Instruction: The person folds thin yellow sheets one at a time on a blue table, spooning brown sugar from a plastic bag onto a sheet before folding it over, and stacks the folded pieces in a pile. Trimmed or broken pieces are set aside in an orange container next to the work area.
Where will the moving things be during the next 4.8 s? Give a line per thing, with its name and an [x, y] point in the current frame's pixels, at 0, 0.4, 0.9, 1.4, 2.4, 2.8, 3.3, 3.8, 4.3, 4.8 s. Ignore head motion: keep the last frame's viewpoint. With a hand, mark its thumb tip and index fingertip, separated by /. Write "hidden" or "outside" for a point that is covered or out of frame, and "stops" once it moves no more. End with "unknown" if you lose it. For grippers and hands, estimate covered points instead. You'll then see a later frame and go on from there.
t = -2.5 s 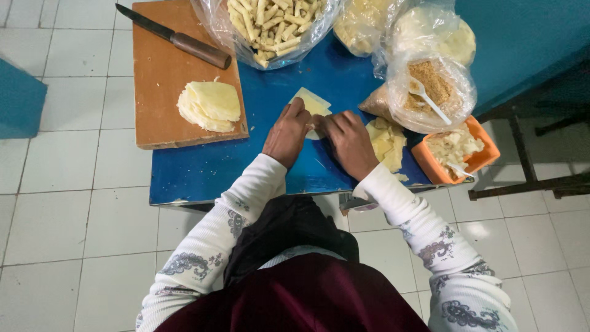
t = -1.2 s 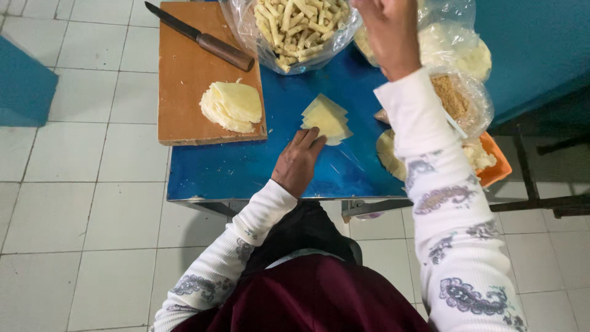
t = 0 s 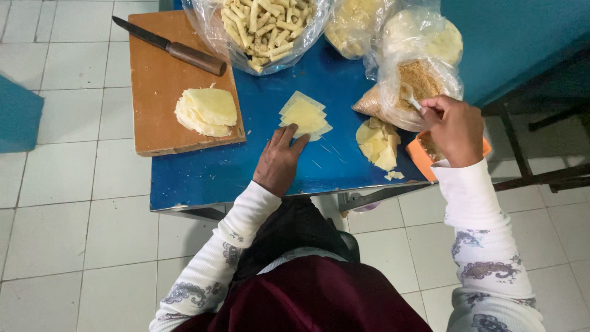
white plastic spoon: [416, 103] [425, 100] [334, 123] [321, 127] [428, 99] stops
left hand: [289, 151]/[305, 133] [296, 147]/[300, 130] [294, 135]/[284, 124] [286, 127]/[285, 126] [302, 122]/[298, 120] [304, 134]/[303, 120] [310, 145]/[307, 125] [306, 118]/[306, 112] [305, 123]/[305, 117] [307, 112]/[303, 113]
right hand: [423, 110]/[423, 104] [436, 111]/[434, 103] [350, 130]/[344, 125] [342, 131]/[336, 125] [335, 131]/[334, 121] [326, 125]/[328, 121] [321, 129]/[320, 125] [313, 118]/[312, 112] [308, 127]/[310, 119] [306, 123]/[309, 115]

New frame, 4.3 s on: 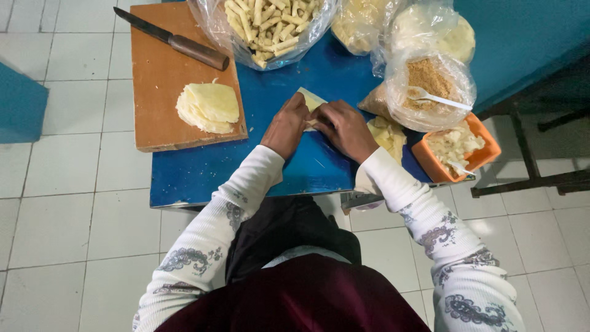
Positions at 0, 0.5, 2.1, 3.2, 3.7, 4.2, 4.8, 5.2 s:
white plastic spoon: [435, 98] [435, 98] [435, 98] [432, 97] [424, 103] [435, 97] [325, 153] [321, 156]
thin yellow pastry sheet: hidden hidden [313, 115] [314, 138] [312, 148] stops
left hand: [309, 119]/[309, 113] [311, 108]/[307, 109] [294, 95]/[294, 92] [299, 138]/[308, 109] [292, 145]/[298, 115] [289, 153]/[283, 115] [289, 155]/[284, 126] [288, 155]/[288, 151]
right hand: [312, 124]/[314, 115] [310, 119]/[313, 112] outside [449, 97]/[452, 97] [435, 110]/[435, 105] [452, 110]/[449, 106] [343, 159]/[341, 156] [350, 167]/[341, 158]

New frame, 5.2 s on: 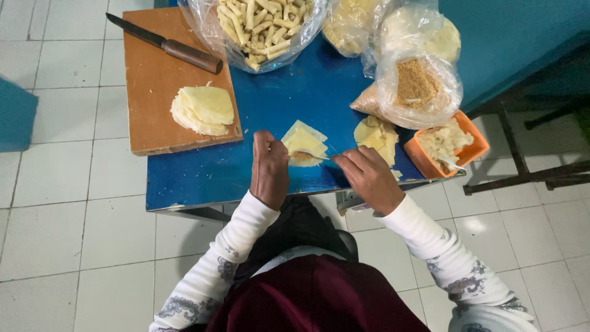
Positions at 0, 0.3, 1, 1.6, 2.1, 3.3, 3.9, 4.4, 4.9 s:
white plastic spoon: [315, 157] [382, 127] [413, 97] stops
thin yellow pastry sheet: [303, 149] [303, 149] [307, 149] [304, 150] [303, 149] [301, 151] [303, 149] [300, 140] [308, 132]
left hand: [283, 157]/[283, 153] [286, 152]/[286, 154] [298, 168]/[295, 150] [300, 171]/[299, 152] [295, 146]/[297, 145] [300, 155]/[298, 147] [302, 150]/[301, 146] [291, 149]/[288, 135] [291, 150]/[283, 138]
right hand: [345, 167]/[335, 159] [398, 140]/[397, 132] [324, 160]/[330, 153] [316, 161]/[314, 155] [311, 150]/[309, 144] [307, 152]/[309, 145] [306, 149]/[310, 143] [314, 153]/[310, 139] [306, 136]/[291, 107]

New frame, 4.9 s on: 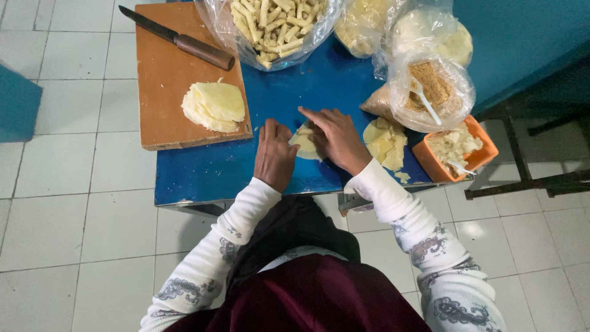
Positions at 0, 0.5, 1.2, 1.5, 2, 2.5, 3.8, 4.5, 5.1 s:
white plastic spoon: [424, 100] [424, 100] [417, 97] [431, 103] [430, 101] [429, 101] [346, 136] [430, 87] [430, 87]
left hand: [297, 149]/[290, 137] [296, 149]/[289, 138] [292, 153]/[286, 146] [287, 154]/[291, 144] [289, 151]/[291, 147] [289, 151]/[293, 139] [289, 143]/[289, 127] [301, 159]/[300, 137] [301, 164]/[304, 142]
right hand: [313, 135]/[299, 105] [340, 7]/outside [429, 111]/[435, 112] [442, 113]/[441, 110] [449, 115]/[447, 107] [447, 115]/[445, 106] [374, 148]/[373, 143] [331, 152]/[338, 143] [327, 154]/[321, 147]

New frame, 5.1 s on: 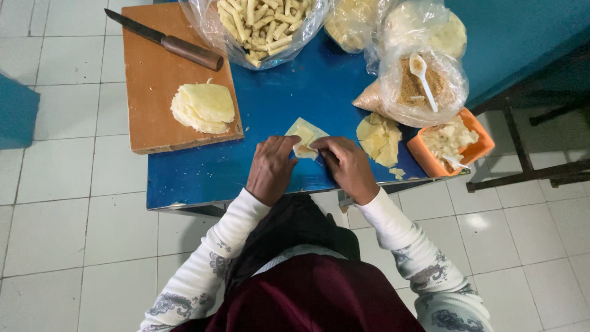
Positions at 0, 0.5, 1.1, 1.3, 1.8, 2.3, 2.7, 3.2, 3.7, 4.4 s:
left hand: [297, 162]/[299, 140] [301, 152]/[300, 144] [300, 149]/[298, 142] [303, 140]/[298, 139] [300, 132]/[296, 135] [291, 148]/[297, 136] [285, 159]/[296, 148] [288, 151]/[292, 142] [289, 146]/[293, 142] [300, 138]/[296, 136]
right hand: [322, 152]/[316, 144] [314, 138]/[318, 135] [307, 147]/[310, 139] [307, 147]/[309, 140] [306, 144]/[306, 135] stops

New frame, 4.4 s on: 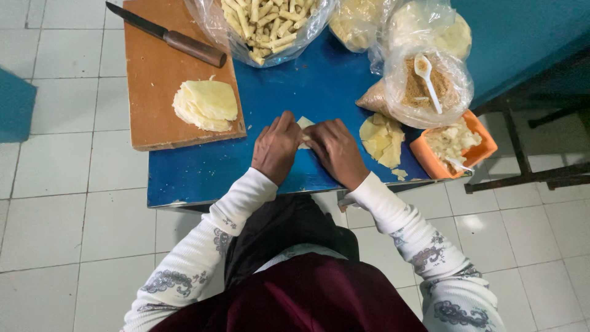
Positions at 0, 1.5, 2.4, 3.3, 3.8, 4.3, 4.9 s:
white plastic spoon: [428, 81] [428, 81] [430, 92] [434, 98] [435, 97] [418, 103] [314, 146]
thin yellow pastry sheet: [304, 124] [304, 124] [310, 143] [304, 144] stops
left hand: [301, 137]/[297, 134] [297, 129]/[294, 125] [295, 147]/[295, 132] [288, 149]/[286, 127] [285, 150]/[280, 125] [284, 150]/[278, 123] [285, 148]/[277, 121]
right hand: [306, 139]/[308, 133] outside [449, 104]/[448, 106] [453, 110]/[454, 106] [456, 111]/[458, 108] [439, 120]/[439, 117] [340, 147]/[340, 144]

